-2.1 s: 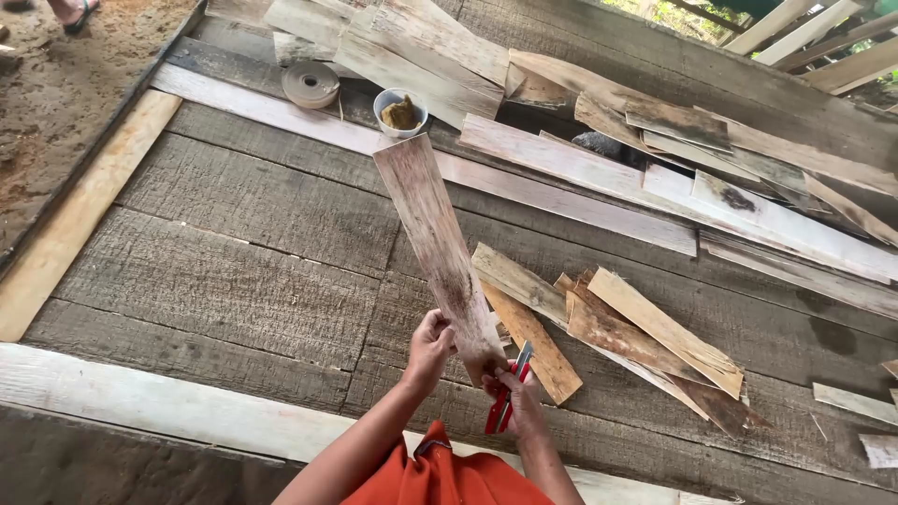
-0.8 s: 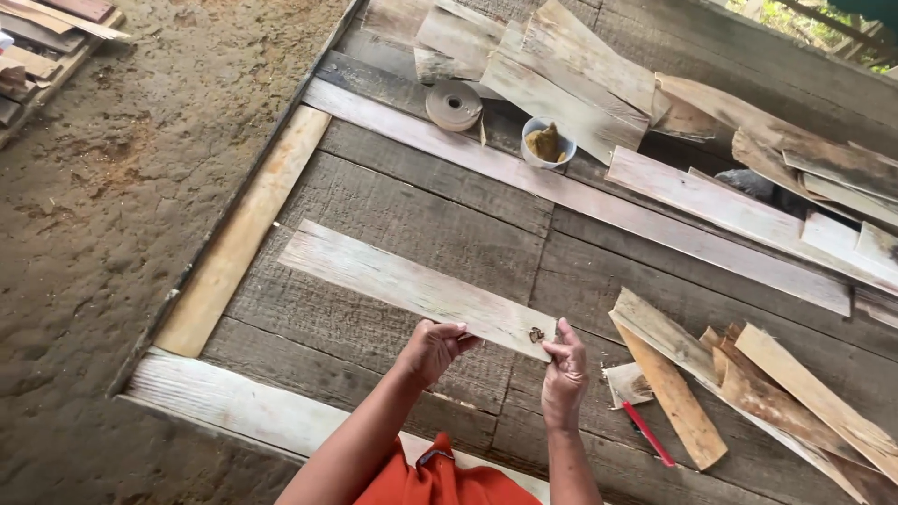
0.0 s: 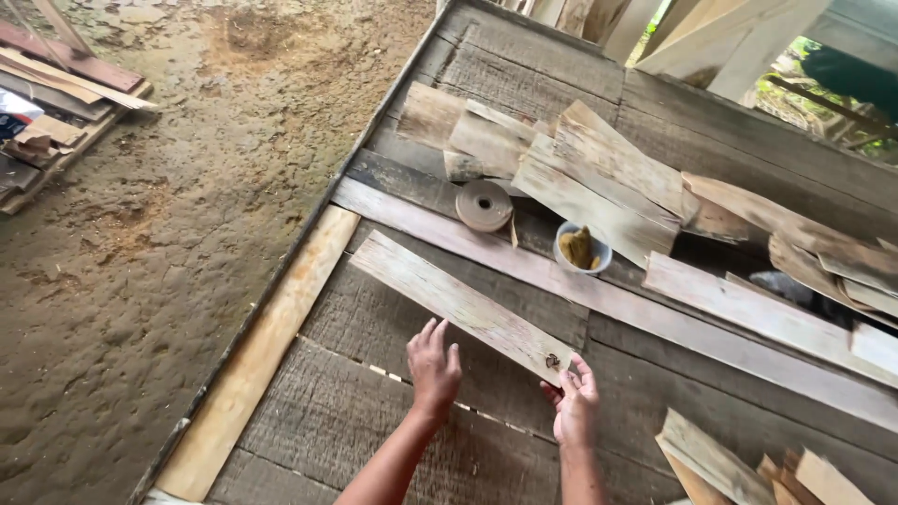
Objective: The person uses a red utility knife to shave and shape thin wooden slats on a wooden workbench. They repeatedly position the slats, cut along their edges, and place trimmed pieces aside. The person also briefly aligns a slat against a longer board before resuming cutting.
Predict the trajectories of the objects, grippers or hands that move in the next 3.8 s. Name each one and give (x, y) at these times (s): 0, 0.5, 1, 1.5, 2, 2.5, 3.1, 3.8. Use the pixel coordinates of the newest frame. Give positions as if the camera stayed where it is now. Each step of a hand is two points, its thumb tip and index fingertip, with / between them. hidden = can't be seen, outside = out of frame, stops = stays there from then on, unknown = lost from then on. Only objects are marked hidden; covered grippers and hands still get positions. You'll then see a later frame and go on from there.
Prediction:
pale wooden slat with dark knot: (464, 307) (456, 275) (455, 269) stops
left hand: (454, 346)/(445, 321) (447, 299)/(433, 276) (440, 273)/(423, 253) (441, 273)/(423, 253) (446, 280)/(420, 250) (436, 263)/(416, 232) (426, 252)/(406, 221) (424, 250)/(408, 225)
right hand: (564, 370)/(573, 357) (549, 318)/(560, 312) (545, 308)/(558, 300) (539, 313)/(553, 300) (529, 315)/(561, 302) (537, 301)/(559, 300) (533, 297)/(560, 298) (531, 296)/(557, 297)

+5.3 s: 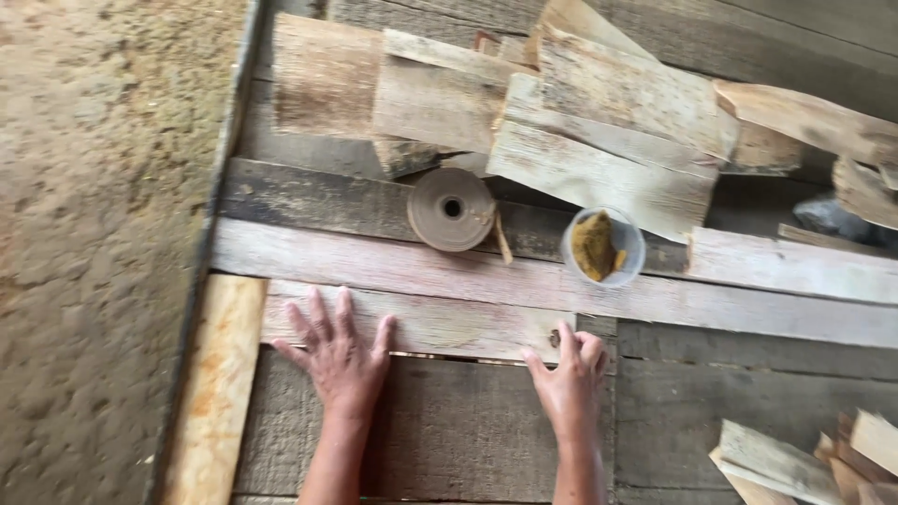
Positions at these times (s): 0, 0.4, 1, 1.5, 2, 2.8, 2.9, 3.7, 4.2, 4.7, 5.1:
orange-brown wooden slat: (751, 488) (751, 488) (751, 488) (751, 488) (751, 488) (742, 499) outside outside outside outside outside
light tan slat with splintered end: (878, 442) (878, 442) (878, 442) (878, 442) (878, 442) (878, 442) (878, 442) outside (769, 481) (583, 458) (552, 476)
left hand: (393, 323)/(344, 290) (391, 322)/(343, 286) (378, 383)/(342, 349) outside outside (729, 466)/(701, 447) (745, 469)/(714, 447) (802, 496)/(801, 476) outside/(790, 498) (581, 503)/(571, 489) outside
right hand: (525, 356)/(557, 326) (511, 355)/(550, 334) (526, 364)/(542, 340) outside outside outside outside outside outside outside outside

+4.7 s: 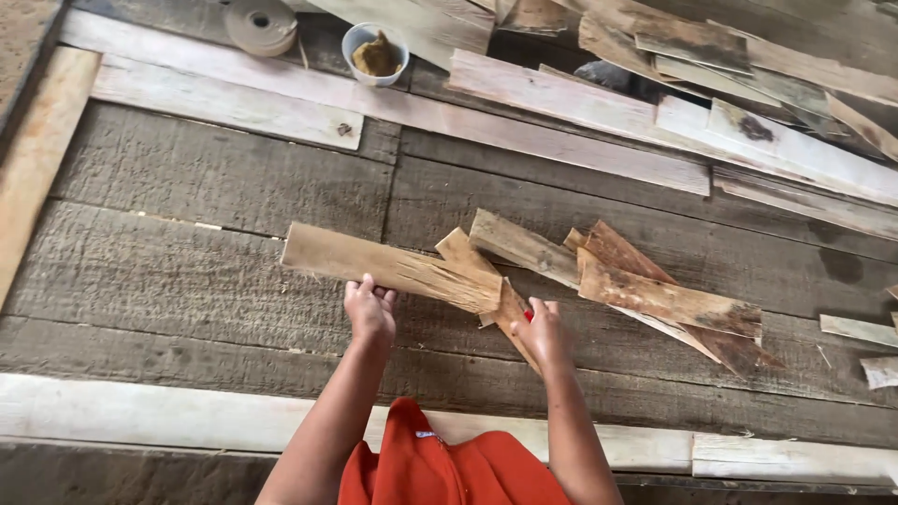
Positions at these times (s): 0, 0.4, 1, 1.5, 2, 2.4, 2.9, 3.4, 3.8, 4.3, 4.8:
red utility knife: (530, 317) (540, 322) (501, 341) (462, 334) (410, 356) (428, 355) (479, 344) (490, 328) (446, 341) (460, 332) (444, 298)
orange-brown wooden slat: (494, 297) (519, 294) (490, 312) (461, 301) (403, 301) (411, 304) (413, 308) stops
light tan slat with splintered end: (393, 268) (363, 280) (396, 288) stops
left hand: (366, 278)/(364, 272) (338, 295)/(334, 295) (390, 320)/(389, 315) (383, 317)/(382, 277) (378, 303)/(389, 270) (402, 313)/(403, 277) (414, 328)/(404, 276) (416, 325)/(405, 275) (415, 327)/(405, 276) (415, 331)/(408, 279) (411, 326)/(416, 281)
right hand: (512, 328)/(529, 301) (524, 339)/(545, 318) (474, 359)/(510, 330) (444, 338)/(483, 310) (381, 342)/(424, 314) (392, 343)/(435, 313) (465, 321)/(469, 312) (484, 297)/(481, 301) (430, 339)/(436, 324) (445, 314)/(447, 319) (438, 293)/(440, 295)

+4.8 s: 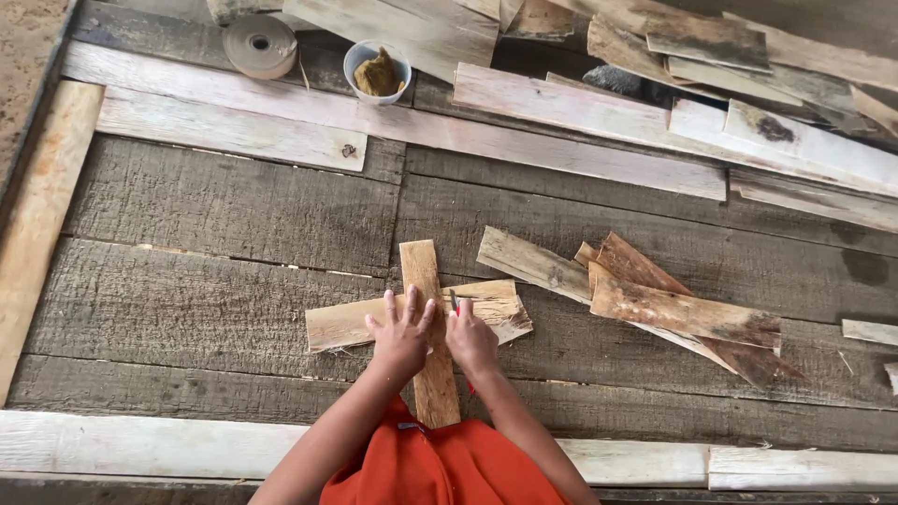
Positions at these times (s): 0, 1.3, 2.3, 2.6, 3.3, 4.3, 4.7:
red utility knife: (460, 330) (454, 326) hidden hidden (465, 363) (459, 352) (457, 345)
right hand: (453, 319)/(455, 319) (445, 316)/(450, 316) (451, 356)/(457, 350) (447, 319)/(453, 318) (445, 330)/(449, 329) (439, 314)/(446, 314) (442, 313)/(449, 315)

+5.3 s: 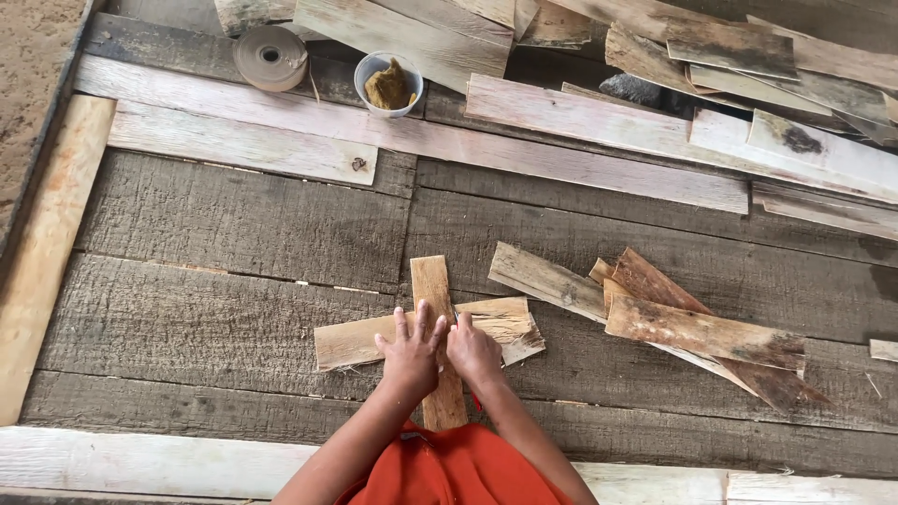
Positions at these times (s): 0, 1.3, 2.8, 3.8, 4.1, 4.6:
red utility knife: (467, 365) (475, 361) (473, 362) hidden hidden (537, 401)
left hand: (436, 370)/(439, 321) (433, 373)/(442, 321) (431, 378)/(442, 322) (436, 378)/(441, 323) (437, 377)/(441, 321) (404, 355)/(413, 305)
right hand: (452, 330)/(459, 331) (456, 331)/(463, 331) (456, 330)/(463, 330) (460, 367)/(466, 364) (482, 369)/(487, 365) (438, 384)/(458, 336)

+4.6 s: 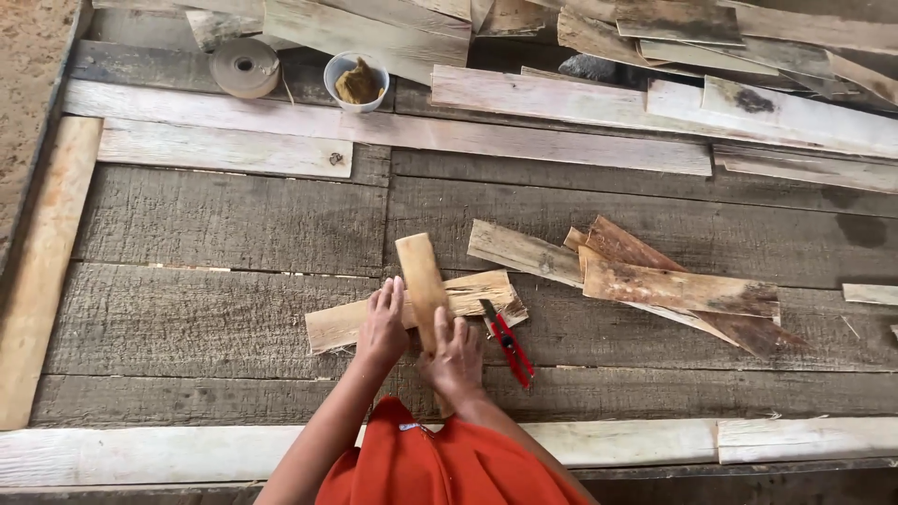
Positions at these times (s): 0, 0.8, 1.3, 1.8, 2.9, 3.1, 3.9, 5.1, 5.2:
orange-brown wooden slat: (431, 311) (527, 295) stops
light tan slat with splintered end: (410, 311) (374, 308) (427, 327) (442, 327) (446, 346) (446, 344) (447, 343) (440, 336) (422, 344)
left hand: (393, 332)/(398, 284) (382, 300)/(375, 298) (437, 319)/(431, 312) (451, 323)/(445, 324) (459, 327)/(448, 341) (458, 326)/(448, 341) (458, 316)/(462, 328) (448, 315)/(445, 324) (446, 307)/(447, 313)
right hand: (427, 355)/(442, 307) (476, 316)/(485, 307) (496, 299)/(495, 293) (485, 301)/(485, 285) (470, 304)/(482, 287) (468, 305)/(480, 287) (456, 307)/(468, 287) (464, 302)/(476, 290) (451, 297)/(471, 294)

